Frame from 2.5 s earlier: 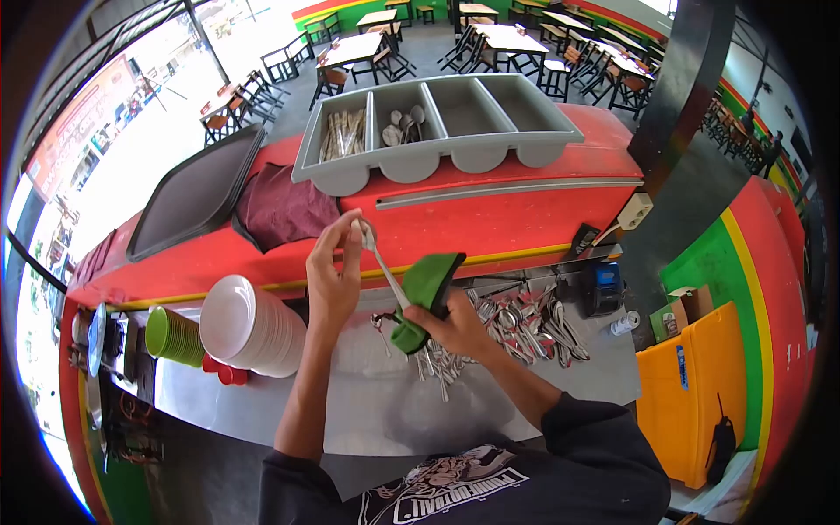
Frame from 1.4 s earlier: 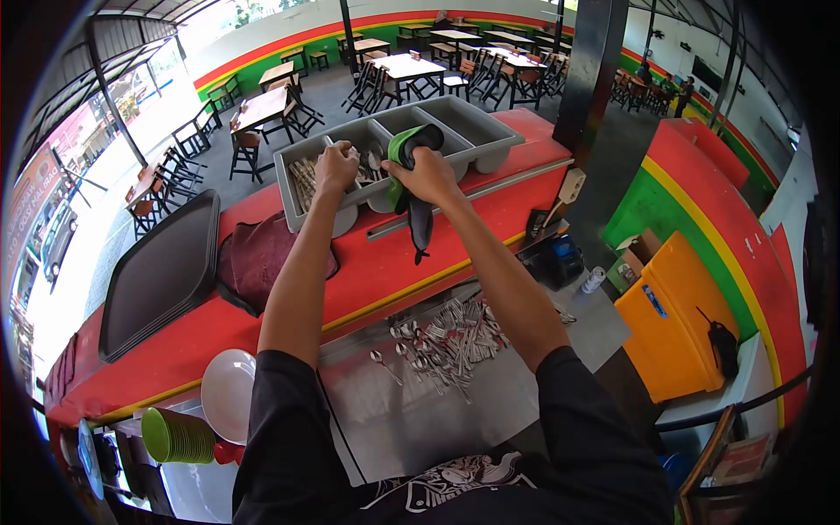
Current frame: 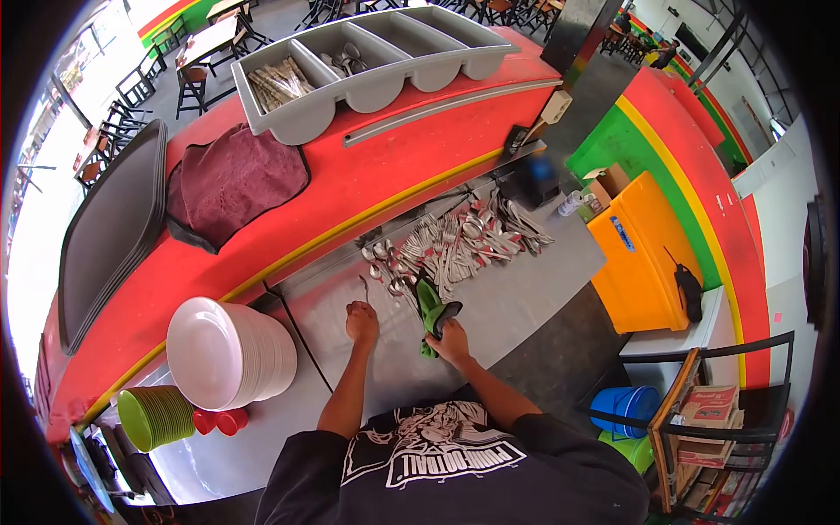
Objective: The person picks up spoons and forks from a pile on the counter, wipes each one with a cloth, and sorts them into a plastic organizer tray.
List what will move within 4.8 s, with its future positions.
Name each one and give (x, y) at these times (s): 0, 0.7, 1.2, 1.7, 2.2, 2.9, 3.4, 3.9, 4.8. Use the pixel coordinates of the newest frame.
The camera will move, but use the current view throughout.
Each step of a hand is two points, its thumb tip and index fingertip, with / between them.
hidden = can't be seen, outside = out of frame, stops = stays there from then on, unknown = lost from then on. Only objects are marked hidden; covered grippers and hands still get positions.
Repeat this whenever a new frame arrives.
green and gray cloth: (432, 312) (415, 328) (428, 340) (432, 345) (442, 345) (425, 343) (418, 342) (412, 352) (439, 331)
metal spoon: (365, 294) (403, 345) (416, 365) (423, 367) (417, 369) (424, 373) (416, 372) (404, 370) (422, 336)
left hand: (367, 306)/(365, 307) (404, 354)/(410, 345) (419, 366)/(418, 371) (426, 372)/(423, 375) (412, 365)/(417, 386) (427, 369)/(428, 385) (418, 367)/(421, 384) (400, 362)/(412, 387) (417, 320)/(419, 325)
right hand: (428, 335)/(439, 324) (407, 335)/(408, 322) (432, 321)/(428, 329) (435, 331)/(431, 336) (447, 341)/(433, 332) (425, 342)/(423, 339) (419, 334)/(418, 338) (409, 359)/(404, 363) (434, 341)/(436, 345)

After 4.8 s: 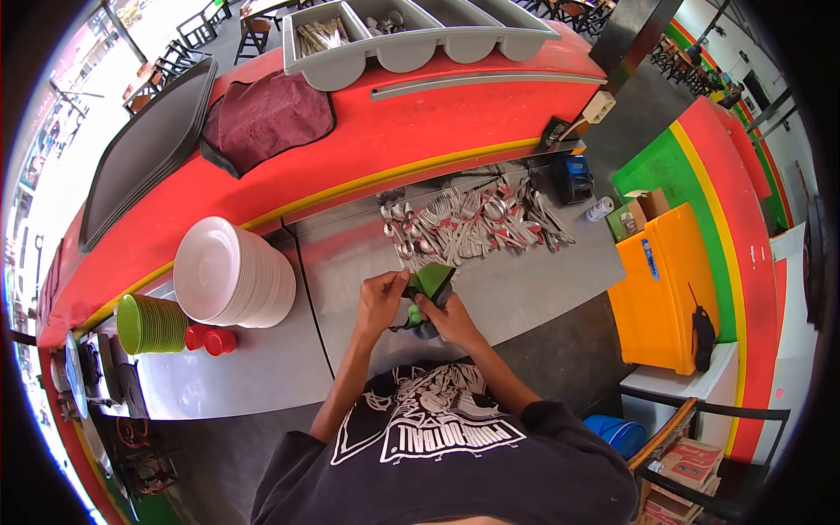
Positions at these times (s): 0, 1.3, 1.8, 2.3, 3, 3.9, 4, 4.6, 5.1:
green and gray cloth: (427, 291) (505, 123) (473, 41) (462, 39) (492, 185) (497, 273) (495, 277) (499, 281) (505, 283)
metal spoon: (407, 290) (460, 67) (428, 9) (408, 13) hidden hidden hidden hidden hidden
metal fork: (443, 299) (443, 299) (443, 299) (443, 299) (443, 299) (443, 301) (452, 301) (464, 291) (464, 291)
left hand: (405, 273)/(408, 280) (437, 25)/(426, 24) outside outside/(379, 3) (430, 185)/(423, 188) (443, 298)/(441, 300) (449, 295)/(447, 296) (419, 270)/(412, 270) (411, 272)/(405, 274)
right hand: (419, 300)/(421, 305) (491, 126)/(482, 126) (457, 38)/(449, 53) (443, 26)/(449, 38) (489, 186)/(482, 190) (490, 279)/(488, 277) (489, 282)/(486, 280) (494, 284)/(491, 280) (501, 283)/(499, 282)

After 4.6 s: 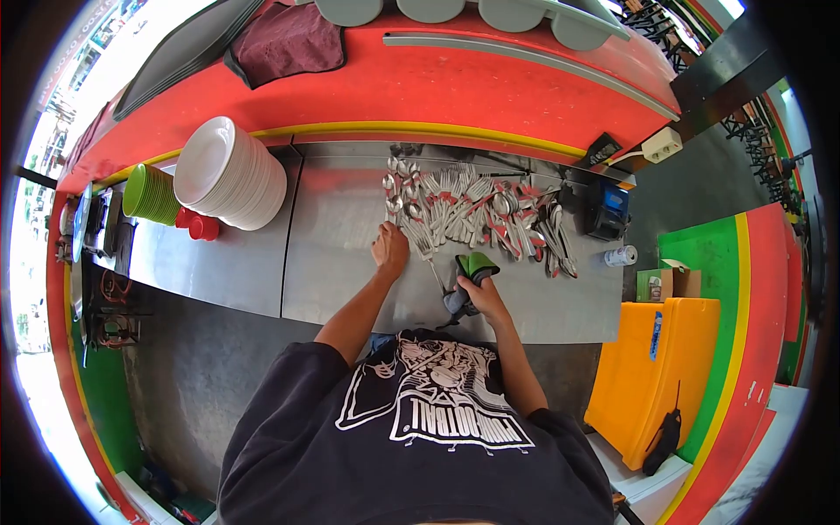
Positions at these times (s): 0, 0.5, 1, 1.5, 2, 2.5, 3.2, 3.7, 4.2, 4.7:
green and gray cloth: (469, 277) (472, 282) (461, 276) (362, 290) (340, 291) (311, 326) (284, 333) (276, 342) (265, 346) (268, 332)
metal spoon: (394, 214) (389, 220) (368, 243) (334, 320) (280, 342) (290, 362) (263, 363) (264, 380) (252, 384) (250, 382)
left hand: (397, 231)/(392, 229) (390, 230)/(384, 230) (367, 246)/(370, 258) (349, 318)/(349, 325) (298, 340)/(310, 365) (312, 353)/(321, 366) (282, 357)/(297, 370) (284, 366)/(300, 381) (272, 375)/(290, 385) (271, 372)/(287, 384)
right hand: (460, 278)/(461, 272) (467, 280)/(468, 278) (459, 275)/(453, 272) (358, 296)/(365, 294) (348, 290)/(342, 287) (310, 337)/(320, 335) (284, 342)/(288, 339) (277, 354)/(284, 343) (263, 351)/(270, 346) (263, 337)/(272, 331)

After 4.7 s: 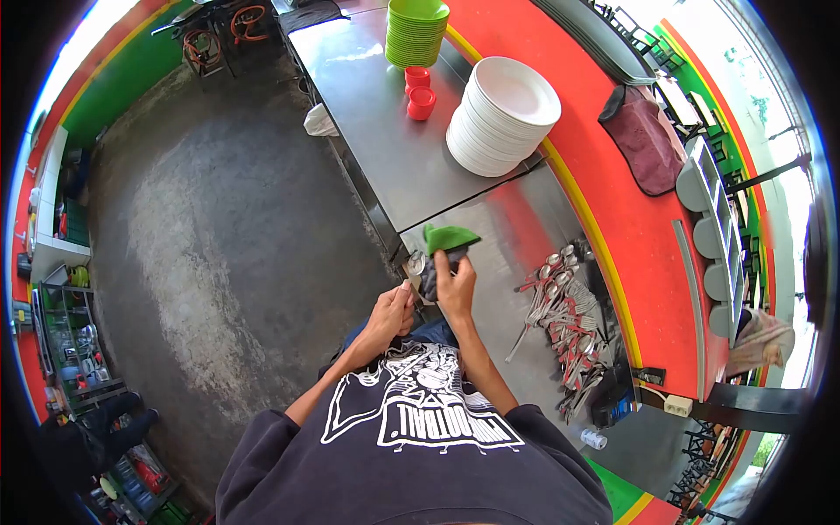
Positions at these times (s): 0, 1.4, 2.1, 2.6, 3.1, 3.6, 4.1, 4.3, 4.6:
green and gray cloth: (444, 253) (430, 261) (444, 288) (480, 307) (595, 330) (741, 282) (737, 248) stops
metal spoon: (412, 276) (418, 282) (429, 271) (457, 282) (597, 297) (742, 249) (724, 221) (724, 221) hidden
left hand: (407, 280)/(408, 305) (408, 239)/(408, 253) (428, 236)/(423, 248) (460, 236)/(448, 250) (618, 269)/(615, 263) (745, 239)/(743, 234) (731, 209)/(727, 203) (741, 213)/(728, 203) (748, 216)/(734, 206)
right hand: (439, 252)/(440, 255) (415, 271)/(414, 281) (435, 292)/(436, 299) (464, 322)/(469, 306) (583, 327)/(584, 325) (731, 275)/(731, 280) (729, 247)/(734, 255) stops

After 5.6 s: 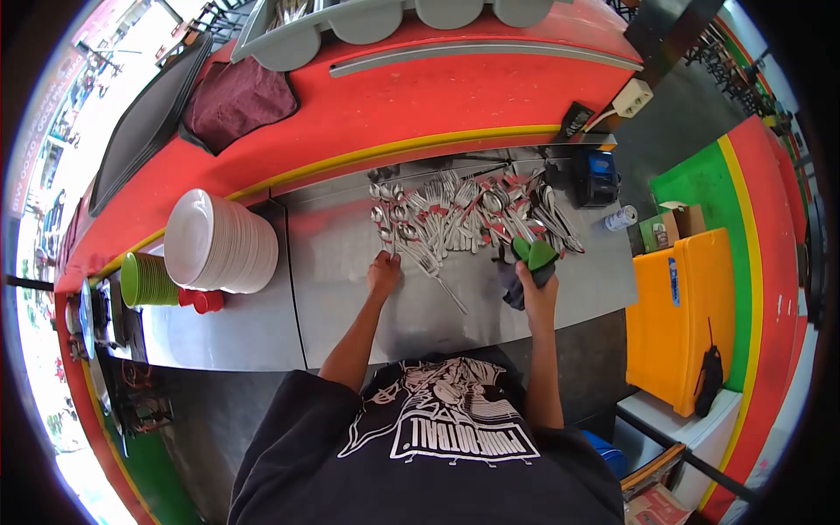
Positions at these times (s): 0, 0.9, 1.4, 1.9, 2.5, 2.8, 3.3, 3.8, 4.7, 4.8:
green and gray cloth: (528, 265) (368, 322) (391, 363) (357, 355) (319, 373) (309, 371) (308, 367) (292, 375) (341, 409) (323, 409)
metal spoon: (386, 244) (359, 349) (356, 355) (342, 378) (335, 381) (337, 367) (334, 344) (280, 363) (243, 368) (266, 378)
left hand: (397, 255)/(393, 261) (338, 376)/(341, 380) (333, 386)/(335, 396) (317, 400)/(319, 406) (307, 399)/(306, 416) (304, 399)/(310, 410) (308, 386)/(317, 398) (259, 369)/(275, 363) (209, 348)/(218, 348) (233, 355)/(244, 358)
right hand: (521, 263)/(525, 262) (368, 338)/(377, 328) (390, 374)/(396, 361) (353, 363)/(365, 357) (335, 374)/(325, 364) (318, 374)/(315, 368) (308, 373)/(308, 378) (283, 389)/(291, 386) (345, 403)/(341, 404) (326, 407)/(323, 403)

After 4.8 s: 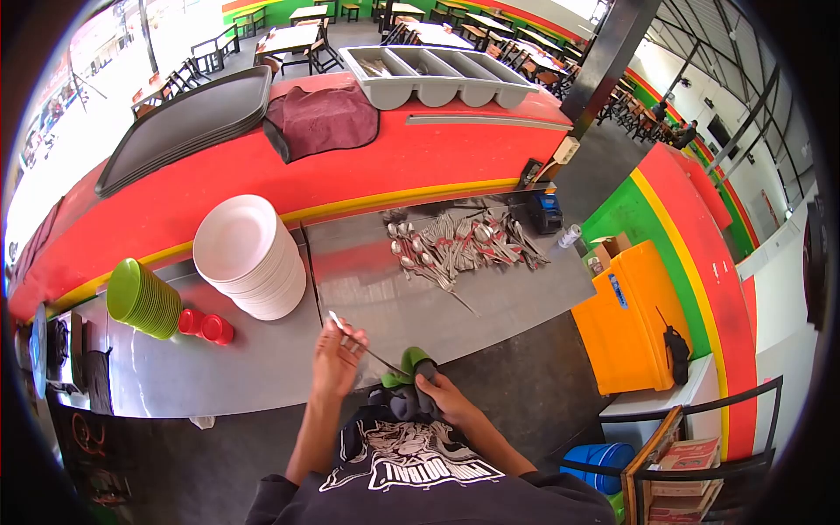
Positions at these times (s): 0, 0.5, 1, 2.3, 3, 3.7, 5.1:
green and gray cloth: (411, 383) (415, 367) (438, 313) (456, 64) (452, 65) (503, 279) (455, 291)
metal spoon: (364, 346) (378, 332) (394, 274) (420, 59) (422, 63) hidden hidden
metal spoon: hidden hidden hidden hidden hidden (415, 260) (404, 285)
left hand: (329, 322)/(343, 324) (356, 312)/(357, 301) (374, 251)/(380, 231) (407, 52)/(403, 57) (417, 55)/(410, 58) (447, 284)/(445, 287) (398, 301)/(400, 301)
right hand: (418, 375)/(407, 381) (412, 374)/(411, 367) (423, 323)/(422, 323) (446, 72)/(455, 71) (439, 72)/(450, 70) (498, 270)/(497, 276) (458, 296)/(451, 290)

